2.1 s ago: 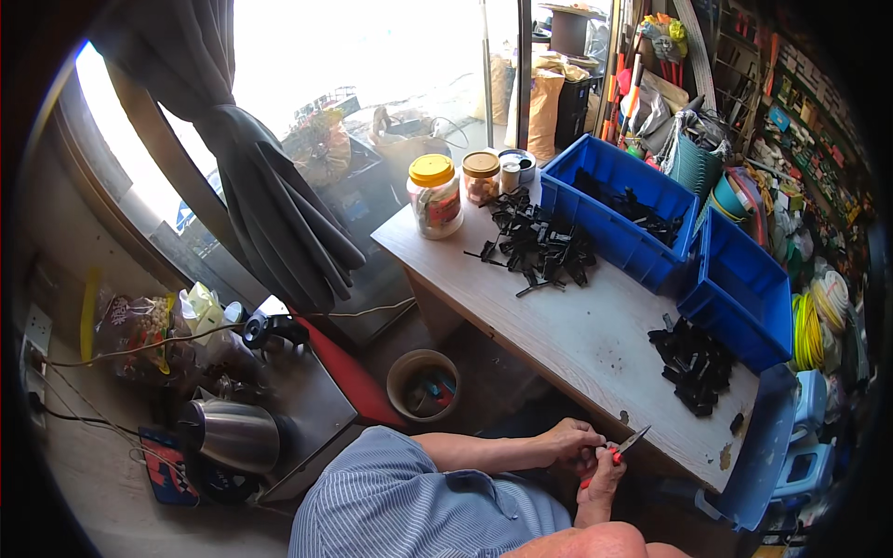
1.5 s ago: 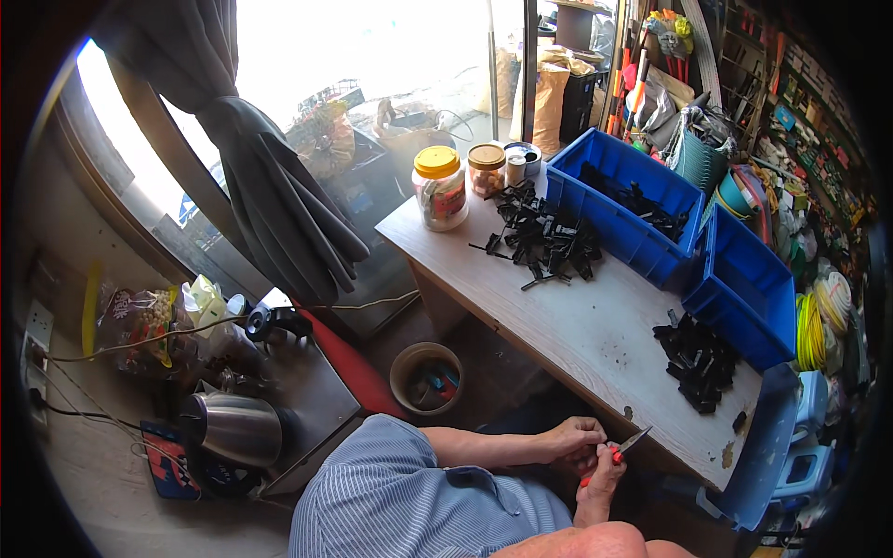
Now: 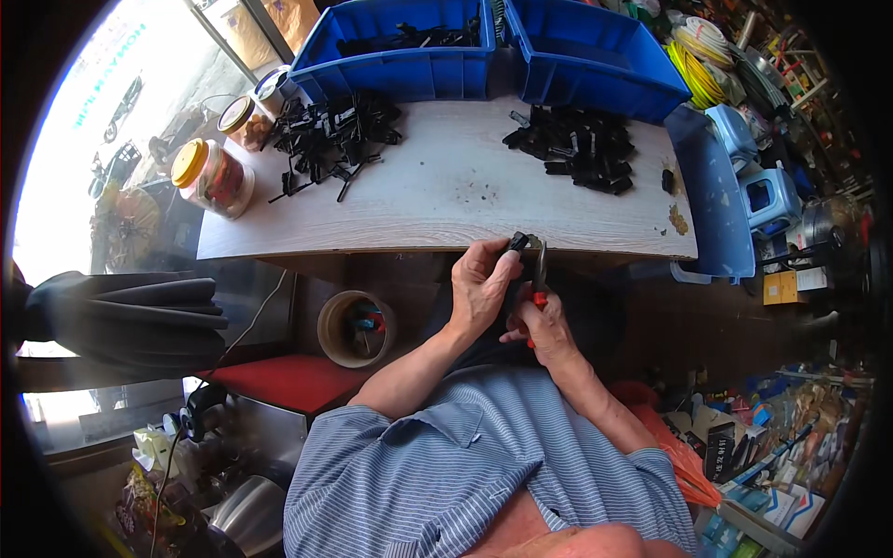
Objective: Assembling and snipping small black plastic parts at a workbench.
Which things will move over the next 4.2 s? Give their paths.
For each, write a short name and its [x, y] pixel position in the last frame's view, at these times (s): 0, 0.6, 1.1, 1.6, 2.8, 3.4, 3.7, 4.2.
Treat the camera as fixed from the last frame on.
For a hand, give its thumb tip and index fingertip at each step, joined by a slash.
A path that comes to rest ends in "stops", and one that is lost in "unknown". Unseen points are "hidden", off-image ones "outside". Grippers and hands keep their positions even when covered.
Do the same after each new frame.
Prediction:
red-handled scissors: [540, 283] [534, 285] [532, 286] [538, 288] [559, 288] [560, 288] [566, 280] [557, 282]
small black plastic part: hidden hidden hidden hidden [404, 188] [443, 184] hidden hidden
left hand: [512, 253]/[510, 243] [521, 255]/[519, 244] [522, 255]/[519, 246] [533, 257]/[528, 249] [408, 218]/[406, 204] [445, 196]/[435, 186] [518, 288]/[514, 270] [532, 309]/[525, 283]
right hand: [519, 299]/[516, 296] [516, 298]/[513, 291] [515, 300]/[511, 287] [513, 298]/[510, 300] [541, 296]/[538, 291] [540, 296]/[536, 296] [545, 282]/[542, 286] [535, 289]/[538, 284]

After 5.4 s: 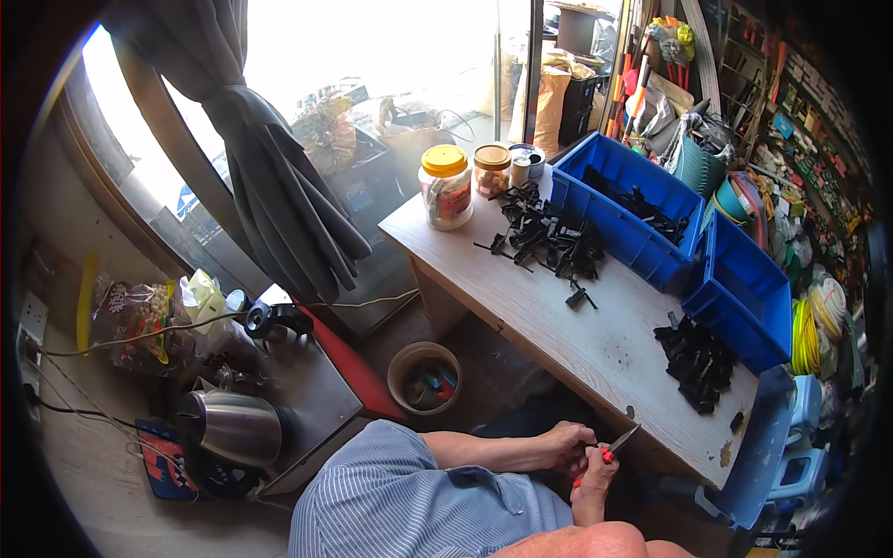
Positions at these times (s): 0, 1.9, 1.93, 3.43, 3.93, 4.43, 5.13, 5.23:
small black plastic part: hidden [596, 417] [596, 411] [617, 414] [617, 417] [706, 362] hidden hidden
left hand: [594, 438]/[588, 447] [586, 426]/[588, 417] [587, 421]/[588, 412] [610, 419]/[608, 413] [611, 424]/[610, 418] [702, 376]/[701, 358] [629, 436]/[626, 429] [618, 401]/[621, 387]
right hand: [591, 445]/[593, 451] [600, 440]/[594, 443] [597, 441]/[593, 443] [577, 446]/[581, 437] [581, 443]/[573, 446] [603, 451]/[606, 446] [584, 448]/[575, 451] [583, 453]/[576, 457]

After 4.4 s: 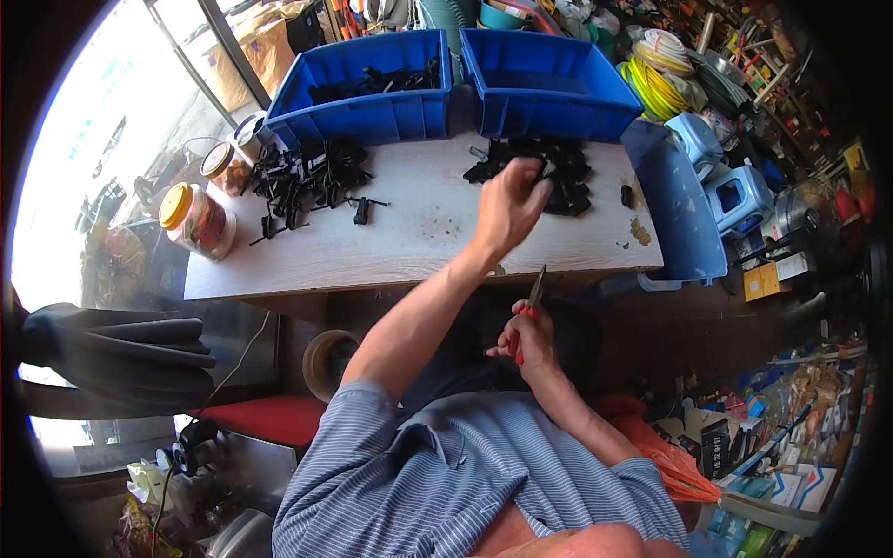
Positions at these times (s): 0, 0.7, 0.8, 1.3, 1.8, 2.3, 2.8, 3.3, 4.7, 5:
red-handled scissors: [532, 303] [514, 320] [512, 322] [517, 318] [534, 306] [533, 312] [531, 314] stops
small black plastic part: [361, 211] [361, 211] [361, 211] [400, 208] hidden hidden hidden hidden hidden hidden
left hand: [548, 185]/[534, 168] [520, 289]/[513, 284] [479, 269]/[471, 254] [405, 216]/[398, 208] [483, 289]/[481, 278] [498, 302]/[491, 297] [489, 299]/[486, 290] [489, 301]/[484, 292] [503, 309]/[503, 319] [500, 316]/[502, 321]
right hand: [512, 317]/[512, 309] [489, 330]/[486, 336] [493, 334]/[491, 341] [501, 330]/[504, 342] [508, 316]/[502, 313] [508, 317]/[510, 315] [509, 322]/[508, 311] [509, 321]/[511, 311] [506, 319]/[509, 324] [504, 325]/[509, 334]

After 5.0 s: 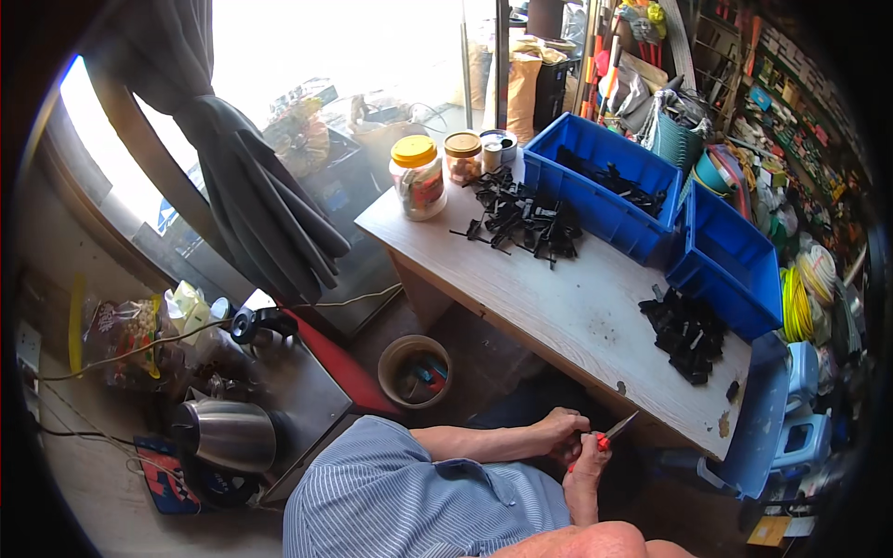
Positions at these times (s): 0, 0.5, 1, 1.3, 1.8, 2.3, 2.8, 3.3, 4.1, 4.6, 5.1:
red-handled scissors: [607, 438] [616, 434] [613, 432] [613, 433] [610, 432] [609, 435] [597, 423] [590, 425] [607, 433] [613, 438] [613, 437]
small black plastic part: hidden hidden hidden hidden hidden [598, 400] [608, 383] [608, 391] [654, 373] hidden hidden
left hand: [588, 425]/[585, 430] [589, 417]/[593, 422] [571, 445]/[588, 422] [573, 453]/[586, 430] [576, 445]/[581, 430] [592, 404]/[592, 394] [601, 388]/[602, 382] [600, 397]/[601, 391] [650, 381]/[649, 366] [566, 267]/[568, 251] [585, 304]/[594, 294]
right hand: [588, 433]/[586, 443] [600, 427]/[596, 435] [598, 425]/[594, 428] [599, 429]/[595, 431] [597, 427]/[592, 431] [595, 431]/[584, 432] [577, 426]/[576, 421] [571, 429]/[572, 420] [599, 426]/[592, 427] [599, 437]/[593, 439] [598, 437]/[592, 438]

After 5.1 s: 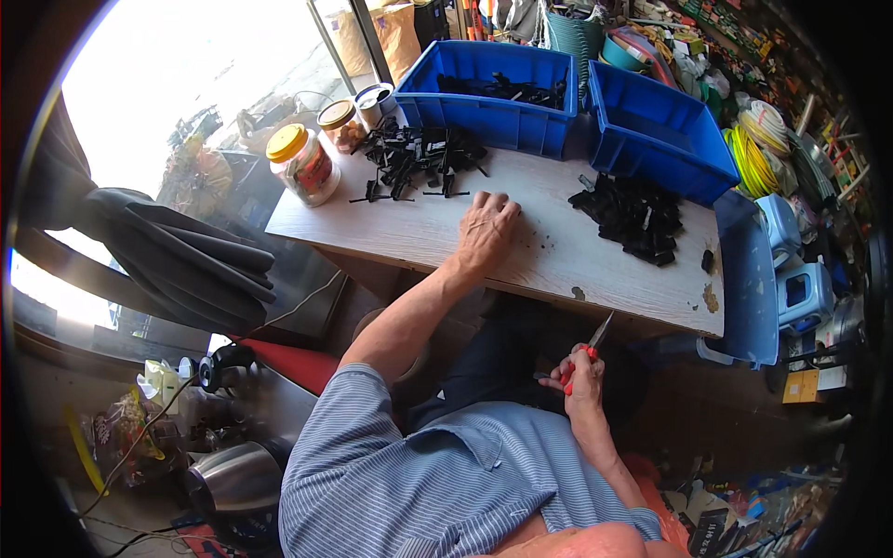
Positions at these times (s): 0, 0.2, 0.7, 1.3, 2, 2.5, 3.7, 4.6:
red-handled scissors: [592, 346] [591, 347] [594, 347] [587, 348] [580, 348] [588, 346] [585, 339] [563, 343]
small black plastic part: hidden hidden [553, 354] [552, 356] [551, 357] hidden [549, 316] [565, 301]
left hand: [510, 221]/[516, 208] [518, 243]/[526, 232] [562, 340]/[559, 340] [560, 343]/[566, 343] [557, 345]/[558, 352] [557, 340]/[560, 347] [543, 329]/[542, 316] [559, 309]/[559, 302]
right hand: [576, 351]/[571, 354] [571, 348]/[567, 354] [571, 354]/[569, 341] [569, 351]/[570, 351] [559, 354]/[561, 358] [566, 346]/[566, 354] [568, 343]/[562, 345] [544, 354]/[542, 346]

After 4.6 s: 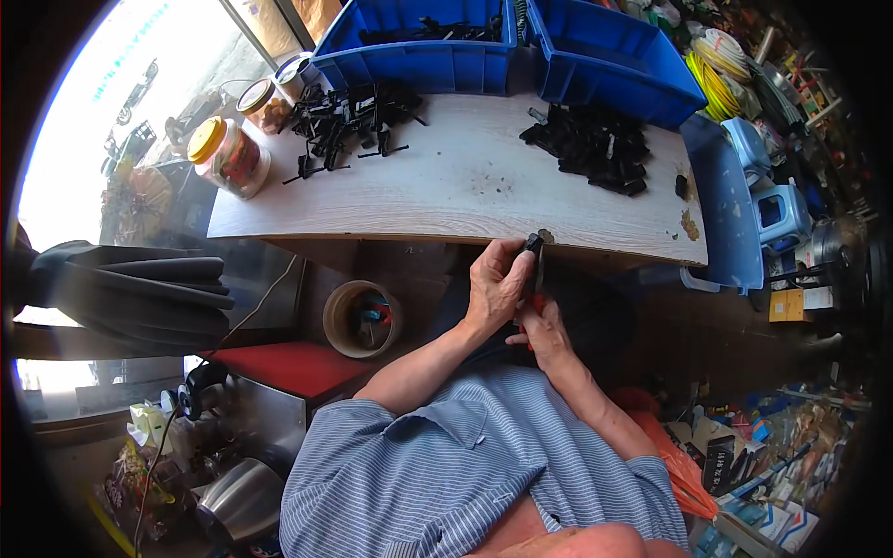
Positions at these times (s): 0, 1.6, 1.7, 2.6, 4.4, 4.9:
red-handled scissors: [539, 289] [568, 282] [569, 282] [567, 286] stops
small black plastic part: [384, 142] [423, 146] [432, 148] [522, 285] hidden hidden
left hand: [527, 254]/[527, 246] [427, 168]/[427, 152] [436, 171]/[437, 156] [519, 265]/[523, 269] [536, 289]/[537, 304] [534, 289]/[536, 294]
right hand: [520, 304]/[516, 295] [552, 290]/[548, 292] [550, 290]/[547, 291] [545, 290]/[546, 282] [541, 292]/[545, 304] [539, 294]/[544, 304]

